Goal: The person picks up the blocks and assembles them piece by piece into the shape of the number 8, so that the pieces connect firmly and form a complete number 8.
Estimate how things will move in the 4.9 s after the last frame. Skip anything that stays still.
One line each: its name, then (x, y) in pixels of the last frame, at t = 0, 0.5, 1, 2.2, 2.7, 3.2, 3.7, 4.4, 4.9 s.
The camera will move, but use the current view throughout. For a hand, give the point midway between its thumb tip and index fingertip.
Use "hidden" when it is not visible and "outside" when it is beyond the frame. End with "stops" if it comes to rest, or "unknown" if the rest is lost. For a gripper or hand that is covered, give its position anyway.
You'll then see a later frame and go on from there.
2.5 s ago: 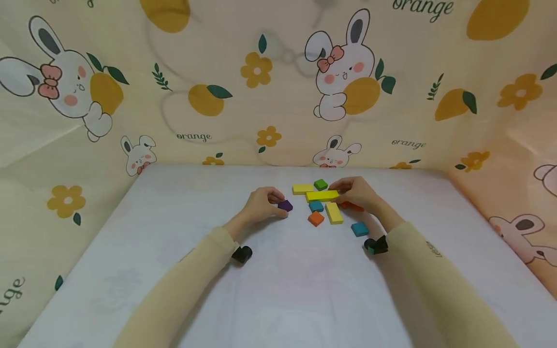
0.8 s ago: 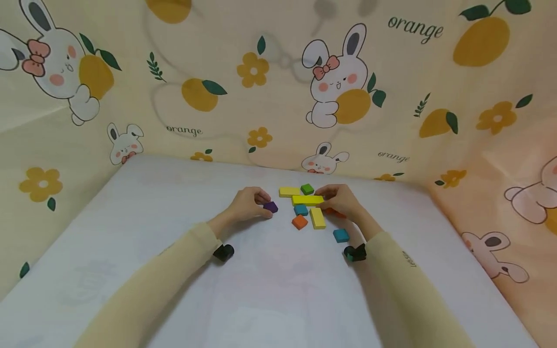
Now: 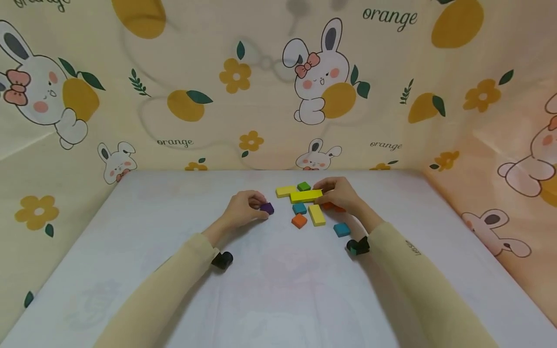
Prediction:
purple square block: (267, 208) (262, 209) (260, 209) (244, 230) stops
long bright yellow block: (305, 195) (307, 195) (306, 195) (298, 204) (296, 210) (285, 228) (273, 242) stops
left hand: (273, 208) (268, 209) (265, 208) (249, 231) stops
right hand: (319, 194) (321, 193) (321, 194) (313, 204) (310, 211) (301, 227) (289, 240) stops

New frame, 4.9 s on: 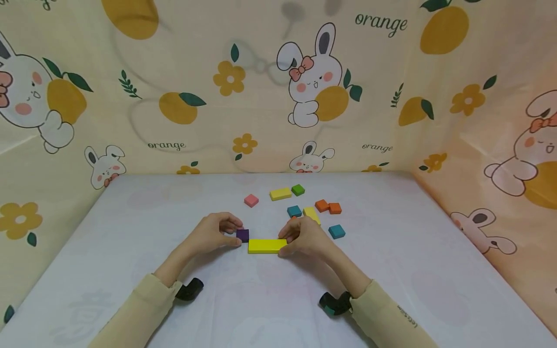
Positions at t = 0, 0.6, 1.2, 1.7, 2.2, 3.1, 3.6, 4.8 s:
left hand: (248, 234) (249, 234) (249, 236) (248, 236) (247, 237) (246, 221) (244, 207) (253, 198)

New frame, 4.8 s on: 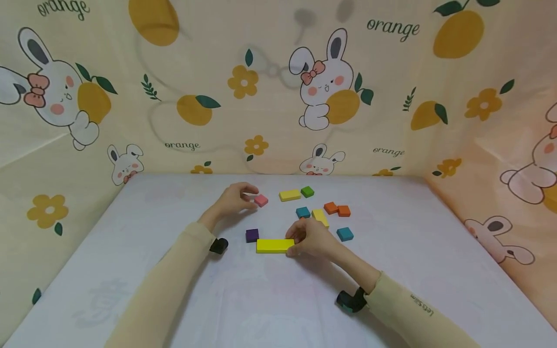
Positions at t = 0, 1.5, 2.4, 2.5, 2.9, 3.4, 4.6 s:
pink square block: (261, 200) (263, 203) (257, 197) (255, 197) (245, 222) (250, 245) (251, 257)
left hand: (263, 198) (267, 201) (261, 197) (258, 197) (248, 221) (253, 245) (254, 255)

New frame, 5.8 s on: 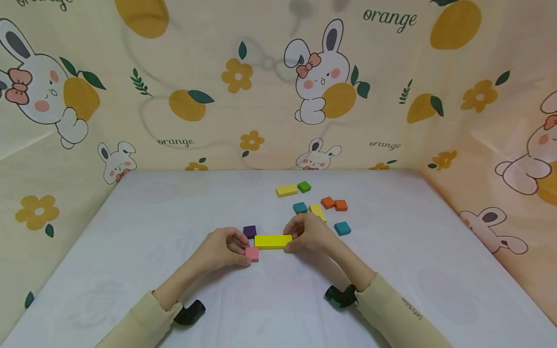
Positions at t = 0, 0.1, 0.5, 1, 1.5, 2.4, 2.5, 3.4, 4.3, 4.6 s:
teal square block: (342, 228) (342, 228) (342, 228) (342, 228) (342, 228) (342, 228) (342, 228) (342, 227) (322, 228) (302, 230)
right hand: (290, 240) (289, 240) (289, 241) (290, 240) (293, 237) (344, 218) (346, 221) (348, 227) (327, 228) (308, 230)

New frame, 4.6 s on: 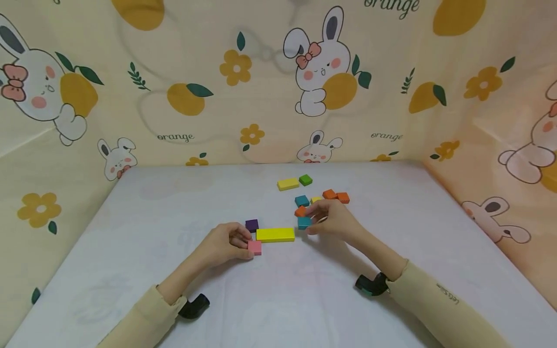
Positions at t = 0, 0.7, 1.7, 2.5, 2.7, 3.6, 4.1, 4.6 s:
right hand: (311, 223) (303, 223) (303, 222) (303, 223) (303, 223) (313, 208) stops

